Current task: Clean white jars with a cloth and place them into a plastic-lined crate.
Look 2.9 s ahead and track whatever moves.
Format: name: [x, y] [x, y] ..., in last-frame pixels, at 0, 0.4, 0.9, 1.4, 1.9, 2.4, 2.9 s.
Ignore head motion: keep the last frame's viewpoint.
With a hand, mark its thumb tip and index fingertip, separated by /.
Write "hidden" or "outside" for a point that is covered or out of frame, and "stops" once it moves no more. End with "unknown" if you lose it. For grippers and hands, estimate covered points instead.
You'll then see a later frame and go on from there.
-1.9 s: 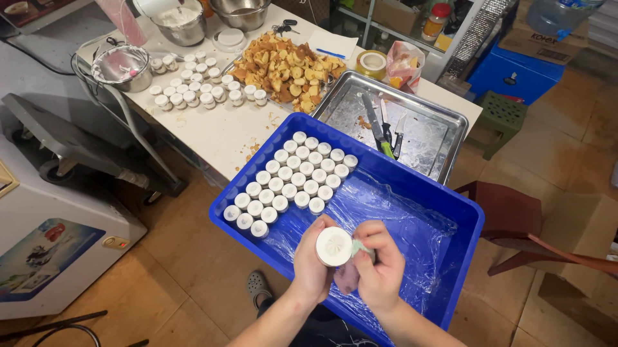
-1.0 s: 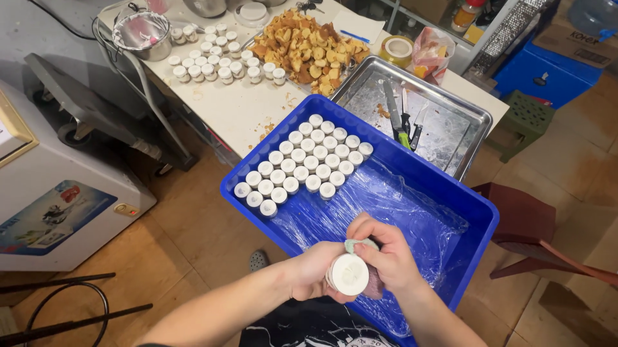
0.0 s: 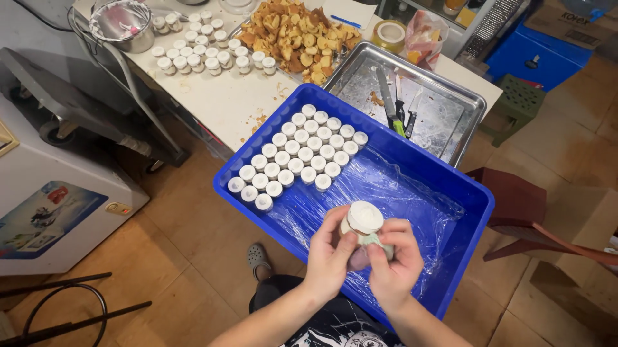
small white-lidded jar: [362, 221] [334, 212] [324, 218] [294, 190] [321, 186] [330, 194] [302, 192]
purple and green cloth: [366, 251] [359, 241] [344, 256] [330, 238] [344, 222] [355, 244] hidden
left hand: [351, 231]/[354, 208] [329, 225]/[331, 202] [319, 235]/[324, 220] [294, 215]/[310, 206] [314, 211]/[331, 202] [316, 216]/[328, 200] [264, 212]/[261, 203]
right hand: [373, 240]/[381, 236] [363, 221]/[372, 220] [323, 245]/[325, 225] [321, 222]/[325, 211] [338, 207]/[345, 205] [342, 229]/[347, 210] [304, 214]/[316, 200]

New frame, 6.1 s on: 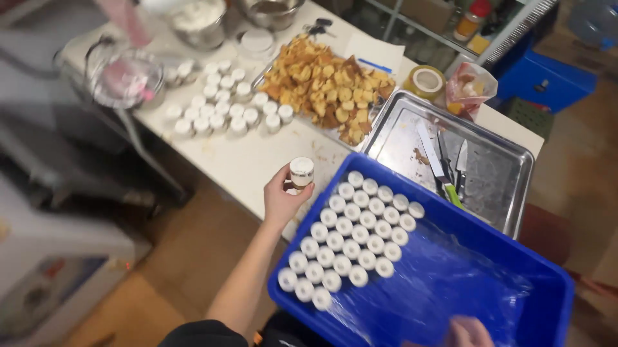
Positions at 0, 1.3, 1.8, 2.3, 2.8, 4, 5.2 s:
small white-lidded jar: [301, 173] outside outside outside outside outside outside
left hand: [310, 183]/[297, 166] outside outside outside outside [406, 335]/[432, 338] [419, 345]/outside

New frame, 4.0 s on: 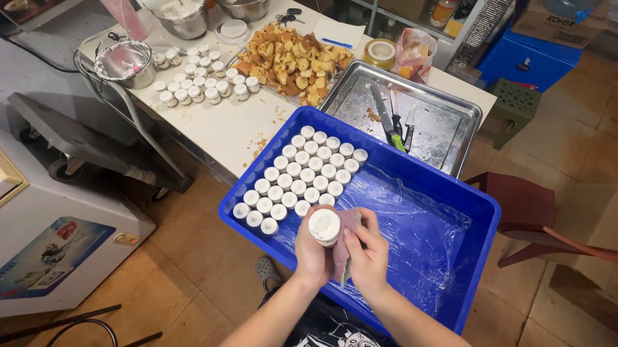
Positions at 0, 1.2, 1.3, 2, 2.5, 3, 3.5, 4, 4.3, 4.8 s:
small white-lidded jar: [324, 227] [335, 249] [334, 244] [344, 223] [338, 222] [345, 245] [334, 247] [336, 240] [319, 234] [302, 224]
purple and green cloth: [345, 245] [345, 263] [346, 261] [364, 235] [359, 244] [360, 279] [366, 275] [391, 262] stops
left hand: [309, 211]/[329, 211] [330, 230]/[347, 240] [328, 228]/[345, 235] [340, 236]/[344, 220] [338, 237]/[336, 220] [343, 263]/[338, 238] [341, 269]/[335, 242] [339, 257]/[332, 231] [312, 247]/[311, 222] [248, 219]/[245, 207]
right hand: [347, 233]/[343, 225] [345, 234]/[338, 227] [349, 242]/[344, 235] [360, 236]/[356, 216] [351, 246]/[349, 237] [351, 263]/[354, 228] [353, 272]/[356, 256] [342, 269]/[347, 240] [321, 254]/[327, 233] [306, 237]/[311, 221]

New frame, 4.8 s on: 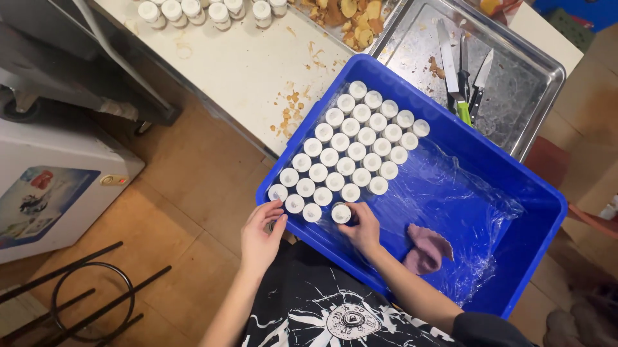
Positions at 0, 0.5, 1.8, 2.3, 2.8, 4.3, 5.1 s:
small white-lidded jar: [341, 214] [341, 212] [325, 201] stops
small white-lidded jar: [219, 15] [219, 15] [219, 15] [206, 20] [195, 43] [426, 237] [359, 247]
purple and green cloth: [427, 250] [427, 250] [427, 250] [427, 250] [427, 250] [421, 260] [403, 250]
left hand: [285, 216]/[280, 201] [284, 210]/[282, 197] [207, 163]/[199, 147] [226, 43]/[204, 29] [218, 58]/[207, 55] [418, 246]/[399, 219] [362, 255]/[349, 228]
right hand: [340, 222]/[347, 205] [341, 221]/[351, 212] [354, 220]/[360, 218] unknown

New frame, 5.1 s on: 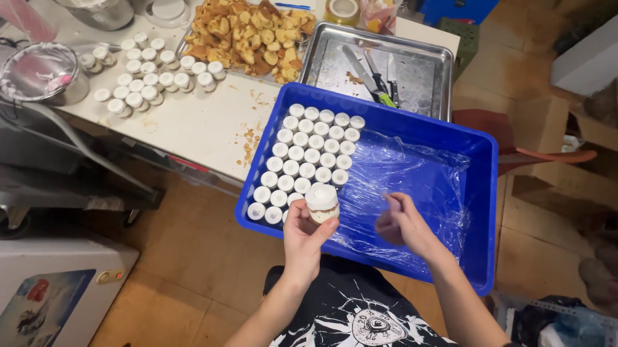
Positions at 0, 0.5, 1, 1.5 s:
small white-lidded jar: [323, 202] [315, 214] [329, 214] [317, 228]
purple and green cloth: [389, 227] [415, 232] [364, 233] [351, 233]
left hand: [337, 222]/[320, 204] [332, 226]/[313, 209] [342, 229]/[321, 208] [327, 238]/[311, 215]
right hand: [389, 214]/[391, 199] [406, 217]/[425, 224] [365, 231]/[367, 217] [338, 235]/[346, 228]

